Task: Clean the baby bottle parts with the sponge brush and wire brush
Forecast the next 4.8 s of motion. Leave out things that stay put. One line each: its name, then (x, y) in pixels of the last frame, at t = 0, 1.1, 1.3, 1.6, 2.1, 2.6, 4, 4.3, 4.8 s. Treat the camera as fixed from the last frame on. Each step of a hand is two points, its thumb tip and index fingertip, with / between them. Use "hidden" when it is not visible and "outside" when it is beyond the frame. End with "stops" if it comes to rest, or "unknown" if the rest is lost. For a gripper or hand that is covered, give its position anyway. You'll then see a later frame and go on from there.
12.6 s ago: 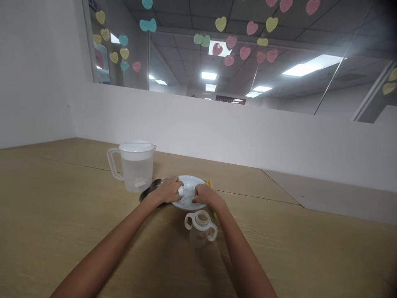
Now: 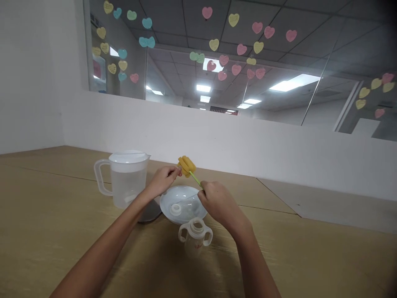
yellow sponge brush with green handle: (193, 175) (192, 187) (194, 184) (194, 182) (194, 175) (193, 176) (190, 173) (186, 182) (191, 176)
clear bottle nipple with weighted straw: (178, 170) (182, 179) (183, 179) (185, 177) (175, 169) (180, 170) (175, 168) stops
left hand: (182, 169)/(182, 177) (179, 178)/(179, 181) (183, 180)/(181, 185) (185, 176)/(182, 184) (179, 171)/(172, 180) (181, 173)/(177, 176) (176, 168)/(175, 180) (174, 167)/(169, 175) (176, 169)/(170, 174)
right hand: (205, 191)/(204, 199) (205, 198)/(205, 205) (208, 196)/(207, 204) (206, 195)/(205, 201) (210, 191)/(209, 200) (205, 191)/(203, 199) (200, 189)/(198, 197) (198, 195)/(196, 203) (203, 192)/(201, 201)

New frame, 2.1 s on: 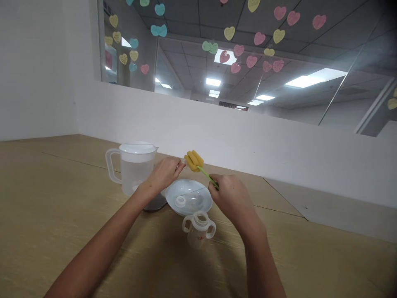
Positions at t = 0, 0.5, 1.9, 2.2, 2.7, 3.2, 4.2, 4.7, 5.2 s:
yellow sponge brush with green handle: (201, 169) (200, 170) (197, 167) (193, 175) (198, 170) (199, 171) (200, 170) (206, 169) (205, 169)
clear bottle nipple with weighted straw: (183, 161) (187, 163) (183, 160) (183, 159) (184, 159) (188, 162) (183, 159) (170, 171) (159, 194)
left hand: (186, 163)/(179, 172) (188, 166)/(184, 169) (184, 160)/(182, 172) (182, 159)/(176, 167) (183, 161)/(178, 166) (184, 166)/(182, 170) (174, 164)/(178, 168) (163, 175)/(166, 176) (165, 186)/(162, 184)
right hand: (217, 185)/(216, 194) (212, 185)/(210, 193) (207, 183)/(204, 190) (205, 189)/(202, 196) (210, 186)/(207, 194) (210, 186)/(207, 195) (213, 186)/(211, 197) (219, 184)/(220, 194) (219, 185)/(218, 195)

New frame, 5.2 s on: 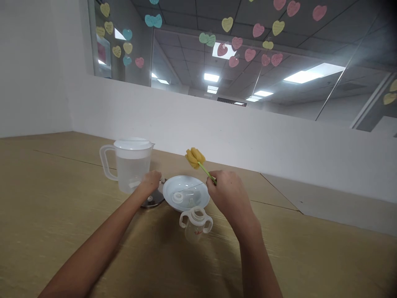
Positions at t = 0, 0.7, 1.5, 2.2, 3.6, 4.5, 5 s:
yellow sponge brush with green handle: (202, 166) (203, 165) (202, 166) (205, 164) (198, 165) (186, 165) (186, 172)
clear plastic bottle cap: (190, 195) (190, 195) (190, 195) (184, 172) (192, 158) (185, 159) (186, 166)
left hand: (161, 184)/(159, 181) (174, 184)/(173, 181) (185, 202)/(180, 192) (186, 177)/(188, 163) (188, 158)/(188, 160) (176, 143)/(168, 153) (173, 149)/(170, 154)
right hand: (215, 181)/(214, 191) (216, 181)/(215, 191) (216, 181)/(215, 192) (219, 179)/(220, 190) (214, 174)/(213, 184) (204, 177)/(212, 190) (204, 183)/(200, 192)

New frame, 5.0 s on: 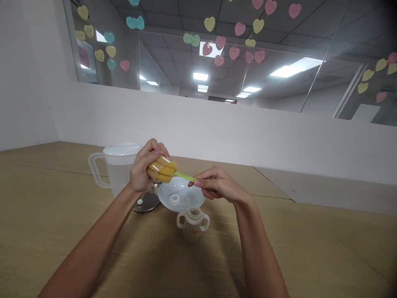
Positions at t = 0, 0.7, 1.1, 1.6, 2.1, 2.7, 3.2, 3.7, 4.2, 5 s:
yellow sponge brush with green handle: (176, 174) (194, 173) (196, 171) (193, 175) (194, 175) (204, 171) (190, 168) (186, 171) (174, 169) (188, 175)
white bottle collar ring: (175, 199) (175, 199) (175, 199) (175, 199) (176, 187) (177, 172) (169, 160) (172, 165) (172, 169) (180, 174)
clear plastic bottle cap: (159, 169) (158, 160) (153, 182) (155, 189) (153, 193) stops
left hand: (160, 152)/(158, 157) (165, 158)/(160, 154) (153, 187)/(157, 178) (156, 191)/(163, 178) unknown
right hand: (194, 183)/(192, 192) (210, 180)/(216, 190) (211, 179)/(218, 192) (209, 181)/(212, 192) (210, 181)/(213, 192) (217, 178)/(223, 191) (206, 179)/(203, 188) (204, 180)/(198, 187) (197, 181)/(195, 189) (209, 183)/(209, 193)

